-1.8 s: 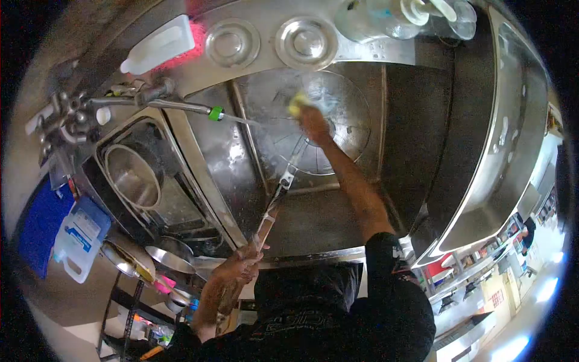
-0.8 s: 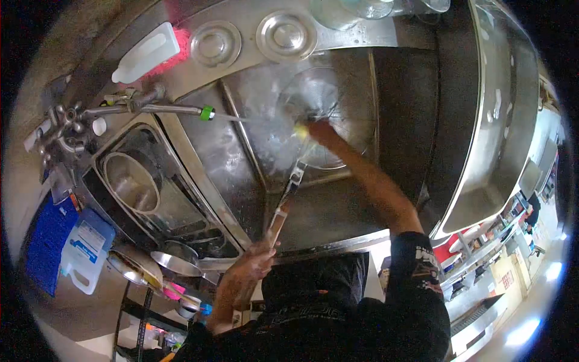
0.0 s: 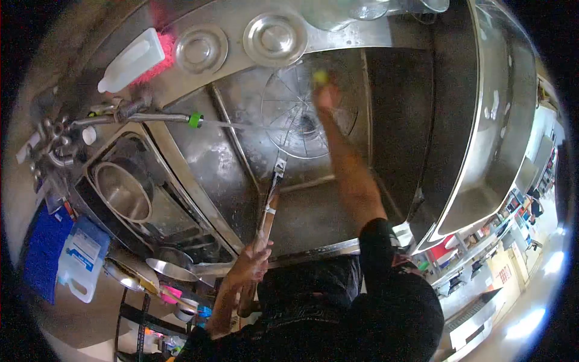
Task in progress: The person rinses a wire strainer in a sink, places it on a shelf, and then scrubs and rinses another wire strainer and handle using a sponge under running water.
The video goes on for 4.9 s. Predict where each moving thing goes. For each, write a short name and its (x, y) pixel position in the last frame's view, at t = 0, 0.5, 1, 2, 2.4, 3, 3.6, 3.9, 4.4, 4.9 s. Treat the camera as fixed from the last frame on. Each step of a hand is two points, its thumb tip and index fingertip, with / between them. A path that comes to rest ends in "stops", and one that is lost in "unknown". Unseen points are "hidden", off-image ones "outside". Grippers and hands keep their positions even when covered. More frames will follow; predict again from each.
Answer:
long-handled wire strainer: (304, 116) (305, 111) (308, 110) (319, 128) (314, 121) (317, 154) (320, 155) (322, 159) (302, 176) (298, 170)
yellow sponge: (320, 79) (344, 105) (345, 87) (331, 174) (374, 130) (278, 114) (312, 93) (349, 101) (314, 116) (309, 107)
left hand: (268, 249)/(270, 240) (257, 249)/(256, 236) (258, 249)/(252, 233) (262, 270)/(248, 252) (282, 259)/(278, 256) (265, 269)/(268, 267) (264, 271)/(267, 263) (289, 249)/(279, 228) (296, 153)/(290, 137) (287, 152)/(286, 128)
right hand: (320, 83)/(327, 83) (334, 89)/(338, 84) (335, 98)/(338, 94) (338, 173)/(335, 167) (375, 139)/(379, 129) (287, 117)/(275, 108) (307, 98)/(311, 95) (344, 104)/(348, 100) (311, 122)/(314, 113) (304, 112)/(308, 104)

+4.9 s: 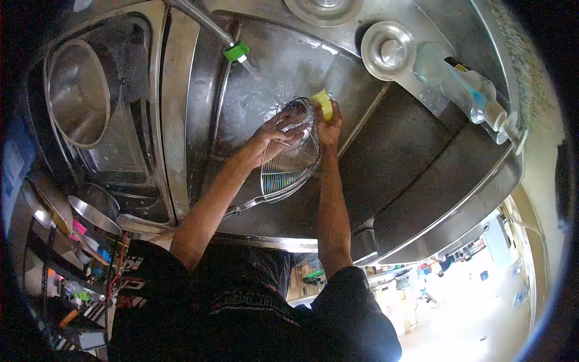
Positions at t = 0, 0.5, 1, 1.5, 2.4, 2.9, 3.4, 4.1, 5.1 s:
long-handled wire strainer: (289, 160) (288, 154) (289, 152) (290, 153) (298, 150) (295, 147) (295, 146) (298, 146) (303, 149)
yellow sponge: (323, 104) (304, 96) (295, 91) (295, 101) (317, 92) (305, 89) (294, 87) (300, 93) (312, 88)
left hand: (289, 139)/(297, 113) (285, 125)/(288, 101) (283, 127)/(285, 103) (285, 127)/(290, 100) (291, 121)/(300, 103) (284, 116)/(293, 97) (286, 113)/(290, 102) (291, 113)/(303, 101) (283, 106)/(299, 102)
right hand: (316, 106)/(323, 101) (299, 101)/(303, 92) (295, 95)/(294, 89) (300, 95)/(302, 90) (310, 98)/(312, 94) (304, 94)/(305, 92) (302, 86)/(303, 86) (301, 94)/(300, 91) (310, 93)/(311, 91)

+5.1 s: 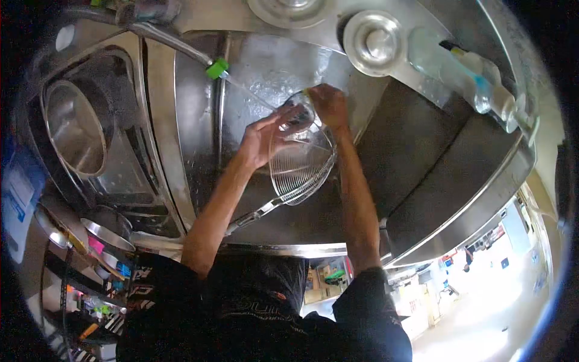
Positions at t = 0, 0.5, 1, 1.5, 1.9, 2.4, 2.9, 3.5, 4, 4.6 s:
long-handled wire strainer: (302, 157) (301, 157) (304, 146) (286, 144) (293, 142) (300, 138) (292, 130) (288, 128) stops
yellow sponge: (308, 92) (291, 115) (316, 105) (290, 110) (292, 105) (317, 101) (315, 95) (305, 89) (285, 53) (287, 57)
left hand: (277, 115)/(294, 109) (276, 99)/(298, 99) (293, 101)/(305, 80) (252, 103)/(277, 89) (259, 95)/(283, 89) (264, 91)/(287, 86) (271, 88)/(279, 92) (263, 83)/(269, 81) (254, 84)/(268, 62) (257, 81)/(264, 64)
right hand: (305, 97)/(307, 95) (295, 121)/(293, 115) (313, 117)/(313, 110) (297, 106)/(295, 96) (287, 110)/(280, 97) (312, 109)/(307, 100) (312, 93)/(316, 89) (300, 89)/(304, 82) (286, 51)/(291, 47) (283, 58)/(289, 52)

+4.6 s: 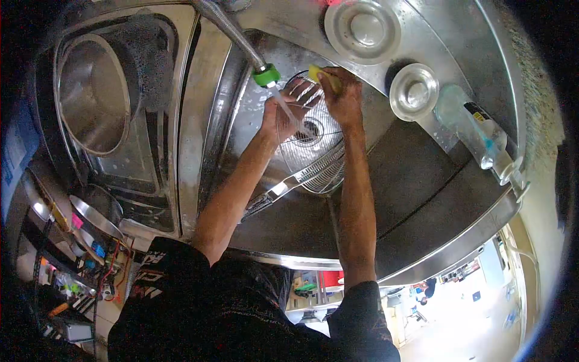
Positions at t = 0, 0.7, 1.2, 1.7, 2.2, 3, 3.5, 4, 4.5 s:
long-handled wire strainer: (314, 143) (318, 148) (313, 154) (296, 162) (292, 159) (299, 156) (295, 153) (296, 152) (292, 159)
yellow sponge: (323, 77) (326, 84) (321, 96) (307, 114) (307, 104) (313, 96) (310, 93) (303, 93) (316, 91)
left hand: (291, 94)/(301, 79) (294, 100)/(307, 81) (298, 140)/(307, 99) (270, 167)/(282, 111) (270, 167)/(281, 114) (282, 166)/(286, 112) (276, 165)/(281, 108) (282, 158)/(288, 106) (284, 138)/(288, 103)
right hand: (319, 78)/(325, 73) (325, 82)/(328, 78) (318, 93)/(320, 89) (304, 109)/(305, 102) (298, 111)/(302, 94) (297, 115)/(303, 95) (294, 108)/(301, 91) (295, 108)/(301, 90) (312, 107)/(315, 91)

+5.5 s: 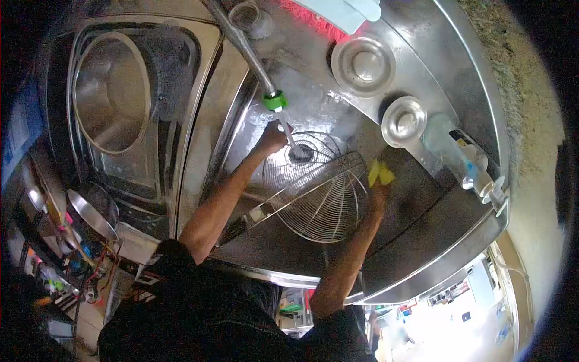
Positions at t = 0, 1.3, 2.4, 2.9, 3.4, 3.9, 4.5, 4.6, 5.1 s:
long-handled wire strainer: (315, 186) (300, 189) (298, 187) (300, 189) (302, 193) (301, 191) (301, 188) (301, 188) (309, 178)
yellow sponge: (380, 173) (364, 176) (362, 174) (364, 174) (367, 180) (368, 177) (368, 172) (366, 172) (340, 163)
left hand: (288, 133)/(288, 131) (284, 129)/(304, 138) (296, 148)/(303, 135) (278, 118)/(299, 133) (300, 132)/(302, 143) (292, 130)/(293, 142) (287, 127)/(291, 142) (287, 128)/(290, 144) (319, 148)/(321, 159)
right hand: (372, 168)/(370, 164) (356, 175)/(353, 168) (352, 173)/(350, 167) (353, 174)/(352, 168) (354, 178)/(354, 173) (354, 177)/(356, 172) (352, 175)/(355, 170) (353, 175)/(356, 169) (330, 164)/(340, 149)

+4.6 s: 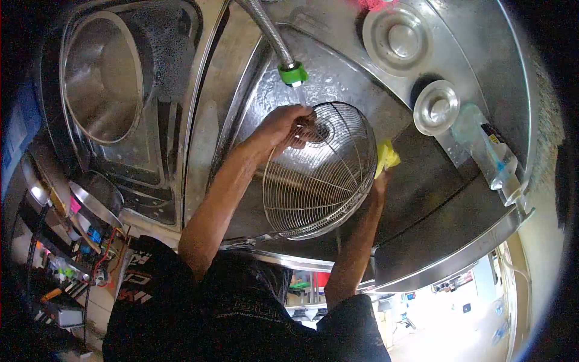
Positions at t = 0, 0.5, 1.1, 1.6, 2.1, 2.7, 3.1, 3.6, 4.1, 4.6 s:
long-handled wire strainer: (319, 172) (332, 164) (318, 169) (317, 168) (319, 170) (316, 167) (317, 165) (314, 166) stops
yellow sponge: (386, 157) (366, 149) (359, 159) (354, 156) (356, 159) (351, 158) (352, 154) (347, 151) stops
left hand: (307, 107)/(310, 125) (344, 132)/(345, 144) (322, 157)/(325, 135) (323, 157)/(326, 132) (326, 159)/(326, 130) (321, 151)/(314, 123) (314, 141)/(309, 115) (318, 141)/(317, 112) (317, 133)/(309, 117) (313, 134)/(309, 114)
right hand: (373, 159)/(376, 153) (354, 150)/(366, 134) (338, 154)/(349, 145) (333, 155)/(345, 143) (335, 156)/(346, 145) (332, 155)/(344, 143) (331, 153)/(342, 141) (330, 149)/(340, 139) (327, 145)/(335, 135) (327, 144)/(335, 133)

